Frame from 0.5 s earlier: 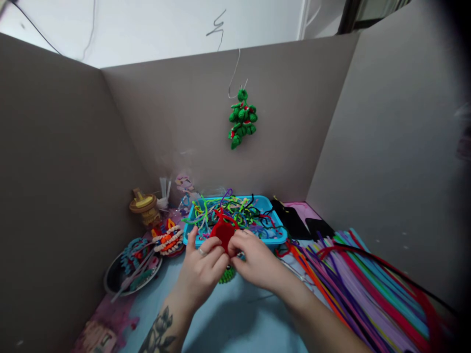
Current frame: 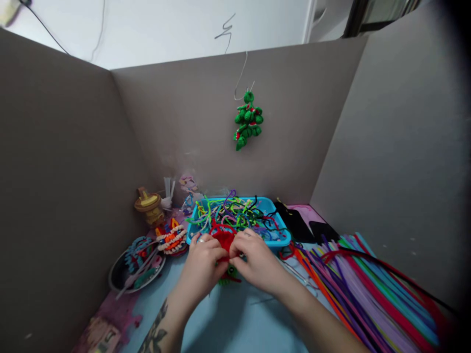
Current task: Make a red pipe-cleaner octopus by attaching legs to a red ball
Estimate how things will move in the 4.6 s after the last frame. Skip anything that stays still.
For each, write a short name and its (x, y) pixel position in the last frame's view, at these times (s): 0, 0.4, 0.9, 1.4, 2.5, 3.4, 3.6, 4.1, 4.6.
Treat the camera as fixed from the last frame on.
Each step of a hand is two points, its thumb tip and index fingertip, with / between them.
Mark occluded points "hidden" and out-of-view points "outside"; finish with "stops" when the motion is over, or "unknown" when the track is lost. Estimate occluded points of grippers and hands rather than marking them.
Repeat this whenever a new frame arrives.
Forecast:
left hand: (224, 258)/(227, 265) (223, 249)/(224, 258) (225, 250)/(222, 259) (222, 250)/(222, 258) (220, 256)/(220, 262) stops
right hand: (236, 258)/(235, 263) (230, 255)/(229, 258) (231, 251)/(228, 256) (232, 251)/(231, 259) (228, 257)/(228, 261) (229, 251)/(228, 254) (231, 253)/(230, 258) (229, 253)/(225, 256) (230, 253)/(226, 255)

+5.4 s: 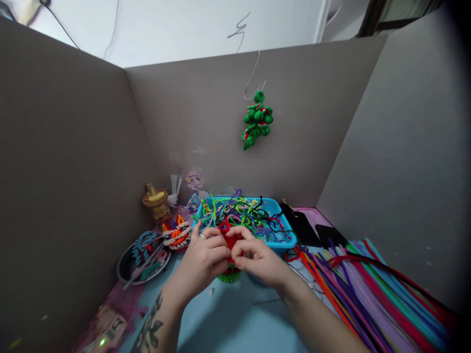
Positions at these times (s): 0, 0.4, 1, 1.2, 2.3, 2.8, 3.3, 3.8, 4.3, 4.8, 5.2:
red woven pipe-cleaner ball with trailing stems: (229, 239) (228, 239) (238, 239) (239, 239) (232, 235) (230, 241) (237, 246) (233, 244) (233, 254) (238, 254) (240, 253)
left hand: (228, 257)/(229, 264) (226, 240)/(227, 244) (233, 249)/(234, 258) (236, 250)/(239, 258) (238, 241)/(233, 245) (230, 237)/(226, 246) (242, 257)/(235, 234) (237, 254)/(231, 238) (236, 262)/(230, 239) (235, 259)/(229, 244) (227, 249)/(230, 243)
right hand: (230, 258)/(239, 267) (236, 244)/(231, 244) (246, 250)/(241, 255) (247, 248)/(243, 255) (243, 248)/(236, 253) (241, 250)/(234, 253) (244, 235)/(240, 241) (236, 244)/(237, 250) (240, 244)/(232, 241) (247, 251)/(235, 244) (256, 238)/(252, 239)

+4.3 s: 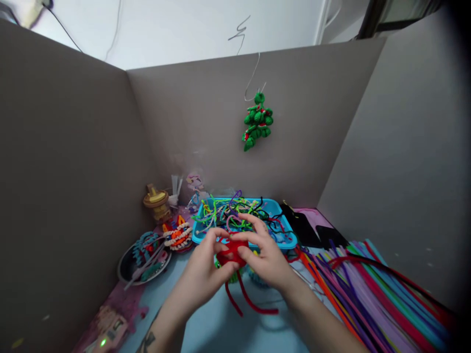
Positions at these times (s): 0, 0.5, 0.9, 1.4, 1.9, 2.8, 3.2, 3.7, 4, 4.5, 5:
red woven pipe-cleaner ball with trailing stems: (233, 255) (237, 254) (240, 254) (241, 262) (243, 266) (241, 267) (241, 257) (239, 260) (239, 258) (232, 260) (233, 262)
left hand: (235, 263)/(230, 239) (235, 260)/(229, 244) (227, 249)/(230, 243) (234, 264)/(235, 253) (238, 269)/(239, 257) (228, 241)/(222, 236) (231, 248)/(230, 255) (229, 245)/(231, 251) (242, 267)/(233, 235) (236, 260)/(227, 235) (243, 269)/(239, 244)
right hand: (240, 245)/(232, 242) (246, 252)/(235, 244) (255, 239)/(252, 240) (244, 272)/(242, 262) (245, 279)/(245, 280) (251, 275)/(242, 242) (247, 262)/(245, 237) (245, 266)/(241, 242) (244, 263)/(244, 244) (240, 257)/(242, 255) (237, 255)/(242, 264)

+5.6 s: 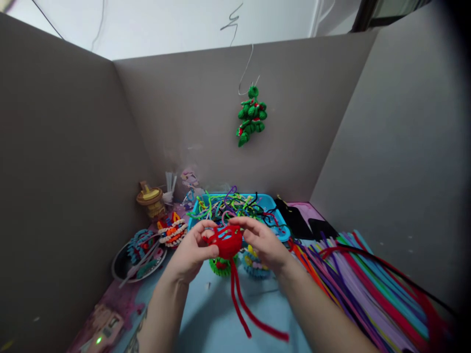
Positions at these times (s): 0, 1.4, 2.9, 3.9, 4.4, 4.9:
red woven pipe-cleaner ball with trailing stems: (227, 241) (231, 250) (218, 248) (223, 245) (226, 256) (226, 237)
left hand: (222, 250)/(215, 229) (225, 258)/(231, 258) (227, 255)/(224, 240) (226, 259)/(219, 230) (229, 265)/(226, 244) (225, 253)/(232, 254)
right hand: (243, 230)/(232, 222) (234, 269)/(238, 267) (228, 244)/(228, 249) (236, 234)/(230, 230) (236, 243)/(233, 247) (236, 258)/(237, 260)

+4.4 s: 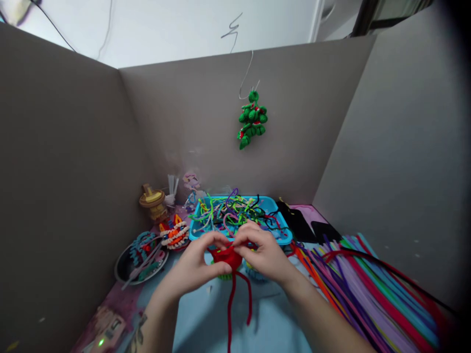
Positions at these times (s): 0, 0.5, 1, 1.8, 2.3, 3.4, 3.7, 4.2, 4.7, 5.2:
red woven pipe-cleaner ball with trailing stems: (228, 258) (228, 239) (228, 256) (230, 249) (233, 258) (227, 293) (233, 304) (231, 284) (224, 288) (224, 248)
left hand: (231, 268)/(228, 246) (227, 255)/(234, 256) (229, 265)/(228, 254) (223, 254)/(217, 242) (234, 255)/(227, 254) (218, 229)/(225, 238) (213, 235)/(225, 240) (201, 253)/(198, 255) (240, 292)/(225, 263) (231, 255)/(221, 242)
right hand: (237, 246)/(235, 249) (238, 260)/(239, 263) (237, 249)/(237, 253) (238, 249)/(233, 230) (233, 244)/(241, 245) (230, 255)/(226, 243) (221, 262)/(228, 270) (236, 231)/(235, 242) (235, 236)/(232, 247) (271, 210)/(265, 228)

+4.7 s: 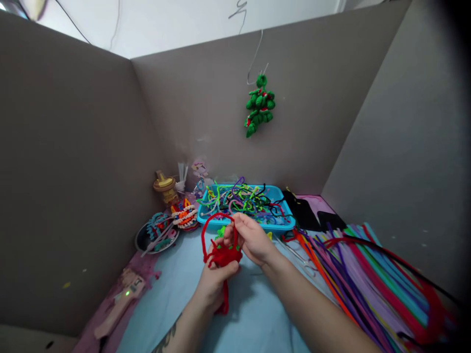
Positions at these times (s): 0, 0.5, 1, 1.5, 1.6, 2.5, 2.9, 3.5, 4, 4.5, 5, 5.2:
red woven pipe-cleaner ball with trailing stems: (224, 258) (226, 225) (233, 215) (237, 222) (236, 222) (230, 221) (228, 227) (225, 225) (234, 216) (237, 220) (241, 218) (242, 220)
left hand: (238, 263)/(227, 241) (231, 231)/(223, 221) (235, 222)/(231, 212) (236, 223)/(231, 206) (235, 221)/(235, 213) (220, 222)/(221, 221) (217, 231)/(216, 228) (213, 228)/(217, 224) (213, 226)/(216, 197) (227, 220)/(231, 223) (236, 224)/(238, 223) (235, 223)/(238, 223)
right hand: (236, 215)/(233, 225) (270, 193)/(264, 210) (246, 214)/(246, 216) (247, 211)/(248, 222) (245, 211)/(246, 222) (245, 212)/(242, 211) (241, 211)/(240, 215) (237, 218)/(236, 219) (243, 211)/(246, 216) (245, 213)/(248, 219) (249, 211)/(252, 217) (248, 214)/(248, 213)

